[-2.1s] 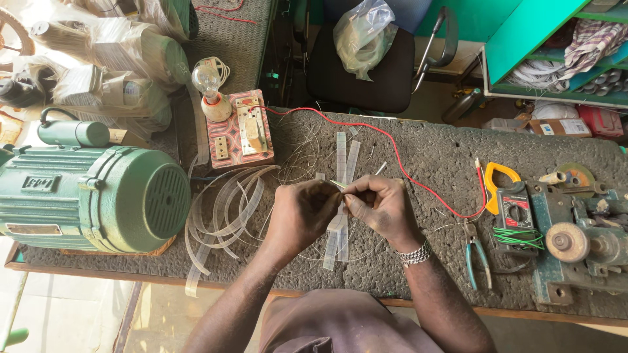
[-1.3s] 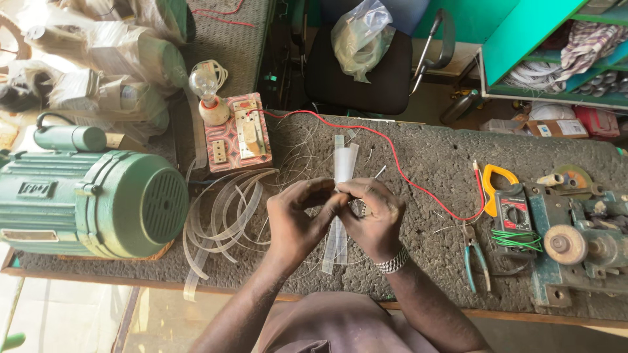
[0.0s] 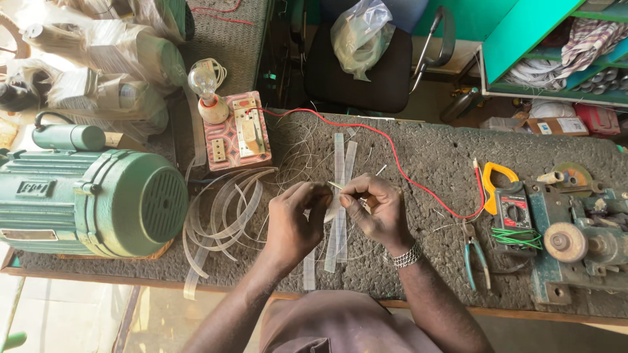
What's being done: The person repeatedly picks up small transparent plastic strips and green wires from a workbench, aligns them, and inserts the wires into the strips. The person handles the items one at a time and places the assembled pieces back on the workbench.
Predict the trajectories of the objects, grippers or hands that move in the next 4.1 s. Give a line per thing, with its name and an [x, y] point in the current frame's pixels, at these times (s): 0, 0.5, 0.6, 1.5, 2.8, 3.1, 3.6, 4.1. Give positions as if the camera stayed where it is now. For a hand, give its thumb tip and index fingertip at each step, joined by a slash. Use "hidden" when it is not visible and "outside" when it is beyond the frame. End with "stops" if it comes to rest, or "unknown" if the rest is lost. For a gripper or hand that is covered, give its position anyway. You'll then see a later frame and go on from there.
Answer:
transparent plastic strip: [310, 257] [320, 254] [325, 249] [323, 155] [333, 215] [329, 223] [320, 205] [347, 159]
left hand: [327, 197]/[327, 192] [333, 200]/[330, 194] [335, 203]/[328, 200] [319, 178]/[304, 140] [333, 191]/[332, 196] [335, 197]/[332, 195] [317, 184]/[320, 184] [335, 192]/[334, 184]
right hand: [344, 199]/[347, 198] [338, 195]/[343, 193] [339, 198]/[343, 196] [341, 195]/[341, 172] [343, 193]/[341, 187] [342, 198]/[340, 194] [360, 191]/[359, 191] [337, 196]/[342, 187]

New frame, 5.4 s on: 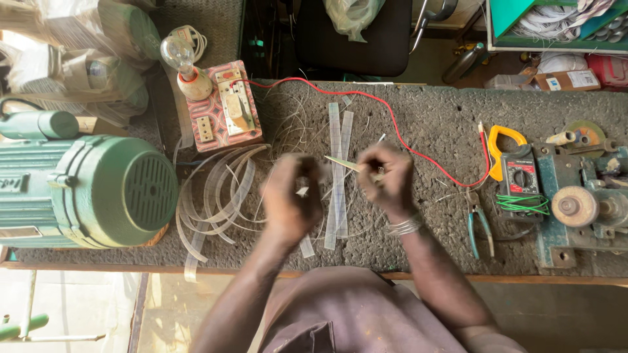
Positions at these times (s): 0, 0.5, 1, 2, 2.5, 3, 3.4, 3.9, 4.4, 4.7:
transparent plastic strip: hidden hidden hidden [307, 158] [292, 146] [306, 194] [301, 193] stops
transparent plastic strip: hidden hidden hidden hidden hidden hidden hidden [270, 159] [318, 178] [314, 162]
green-handled scissors: [353, 167] [353, 167] [353, 167] [353, 167] [326, 165] [322, 166] [322, 169] [326, 164] stops
left hand: [317, 171]/[318, 167] [328, 172]/[327, 158] [323, 178]/[319, 172] [309, 178]/[314, 164] [308, 169]/[308, 154] [323, 171]/[325, 153] [305, 175]/[302, 160] [261, 164]/[262, 162] [318, 171]/[319, 164] [325, 174]/[328, 172]
right hand: [359, 165]/[362, 169] [339, 170]/[343, 170] [340, 169]/[343, 169] [352, 101]/[351, 106] [330, 161]/[334, 152] [330, 153]/[334, 152] [326, 156]/[330, 151] [323, 162]/[325, 159] [332, 170]/[332, 166] [334, 173]/[335, 169]

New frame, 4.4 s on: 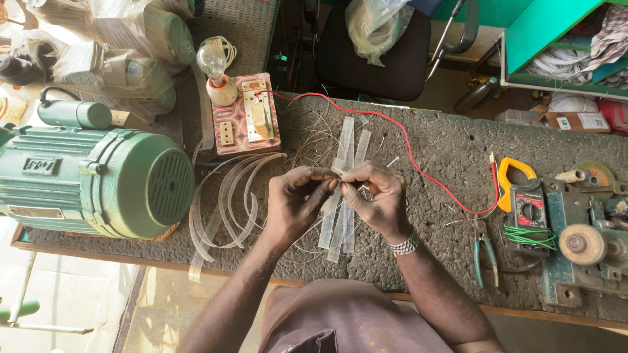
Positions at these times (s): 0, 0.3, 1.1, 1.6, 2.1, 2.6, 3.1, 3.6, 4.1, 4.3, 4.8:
transparent plastic strip: [332, 191] [330, 176] [329, 227] [333, 181] [343, 179] [337, 196] [323, 198] [330, 223] [334, 240] [318, 171] [350, 169]
left hand: [333, 185]/[334, 178] [339, 188]/[341, 187] [339, 193]/[338, 190] [332, 176]/[333, 173] [338, 180]/[339, 170] [337, 187]/[336, 183] [333, 183]/[334, 179] [339, 188]/[337, 184] [330, 191]/[333, 172] [307, 152]/[310, 137] [347, 193]/[340, 157]
right hand: [346, 185]/[347, 182] [349, 188]/[350, 185] [349, 195]/[348, 189] [361, 190]/[362, 182] [349, 183]/[355, 178] [347, 187]/[350, 183] [357, 188]/[359, 182] [346, 188]/[349, 181] [365, 179]/[364, 177] [333, 236]/[334, 235] [359, 170]/[362, 157]

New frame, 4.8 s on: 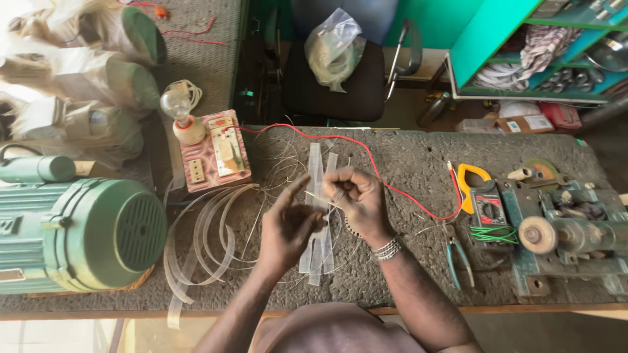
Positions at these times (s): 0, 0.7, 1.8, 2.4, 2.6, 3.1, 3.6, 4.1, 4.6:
transparent plastic strip: [319, 191] [307, 233] [312, 231] [307, 252] [310, 246] [311, 252] [311, 254] [320, 245] [320, 232]
left hand: [319, 214]/[308, 181] [311, 205]/[314, 209] [315, 205]/[309, 196] [312, 208]/[311, 204] [316, 213]/[316, 208] [311, 208]/[311, 204] [313, 210]/[312, 204] [314, 214]/[310, 210] [297, 208]/[301, 202]
right hand: [326, 191]/[328, 179] [322, 208]/[323, 205] [317, 208]/[320, 197] [322, 206]/[322, 202] [329, 209]/[332, 209] [324, 209]/[325, 206] [318, 209]/[321, 204] [319, 207]/[322, 206] [338, 186]/[342, 189]

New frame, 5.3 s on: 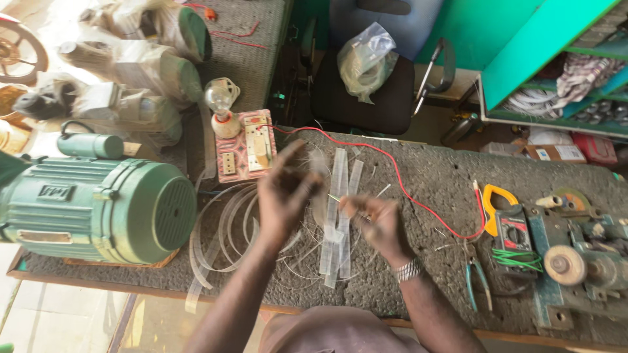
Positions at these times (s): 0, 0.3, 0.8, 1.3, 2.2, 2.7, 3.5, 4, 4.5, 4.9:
transparent plastic strip: [320, 191] [351, 220] [342, 180] [326, 190] [365, 177] stops
transparent plastic strip: hidden hidden hidden hidden [232, 222] [313, 223] [331, 240] [336, 235] [334, 221] [342, 196]
green-handled scissors: [341, 202] [341, 202] [341, 202] [352, 195] [337, 199] [371, 211] stops
left hand: [316, 178]/[304, 149] [346, 212]/[345, 196] [308, 211]/[308, 208] [311, 204]/[309, 204] [287, 243]/[290, 242] [334, 217]/[331, 207] [335, 209]/[336, 211] [338, 213]/[336, 211] [342, 206]/[336, 195] [339, 201]/[336, 192]
right hand: [343, 214]/[341, 206] [349, 205]/[349, 198] [367, 162]/[372, 147] [353, 197]/[357, 195] [327, 218]/[329, 215] [340, 204]/[342, 201] [345, 213]/[345, 208] [350, 215]/[349, 211] [343, 203]/[349, 198] [349, 199]/[353, 186]

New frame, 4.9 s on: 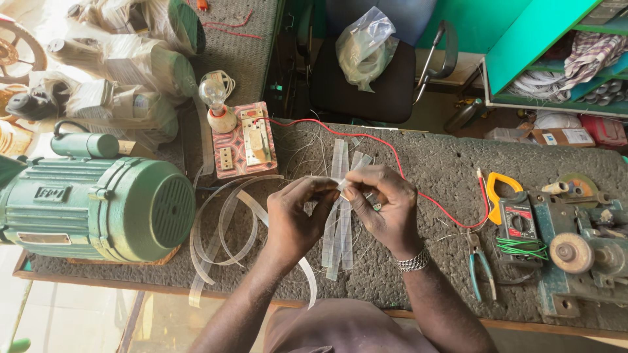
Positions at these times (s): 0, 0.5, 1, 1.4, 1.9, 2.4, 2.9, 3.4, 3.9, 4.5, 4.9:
transparent plastic strip: [339, 188] [322, 169] [338, 200] [338, 199] [312, 184] [351, 206] [298, 202] [338, 214] [334, 212] [336, 222] [327, 211]
left hand: [336, 193]/[333, 185] [336, 197]/[335, 189] [329, 193]/[328, 190] [331, 194]/[330, 184] [338, 202]/[337, 195] [325, 193]/[332, 183] [274, 145]/[266, 121] [340, 202]/[333, 177] [332, 194]/[335, 198] [333, 202]/[333, 199] [323, 194]/[326, 193]
right hand: [346, 191]/[350, 178] [345, 194]/[349, 192] [355, 195]/[356, 189] [346, 194]/[348, 193] [346, 195]/[349, 194] [364, 182]/[369, 183] [333, 260]/[331, 257] [348, 190]/[348, 185] [345, 201]/[345, 196] [343, 203]/[342, 197] [365, 191]/[362, 190]

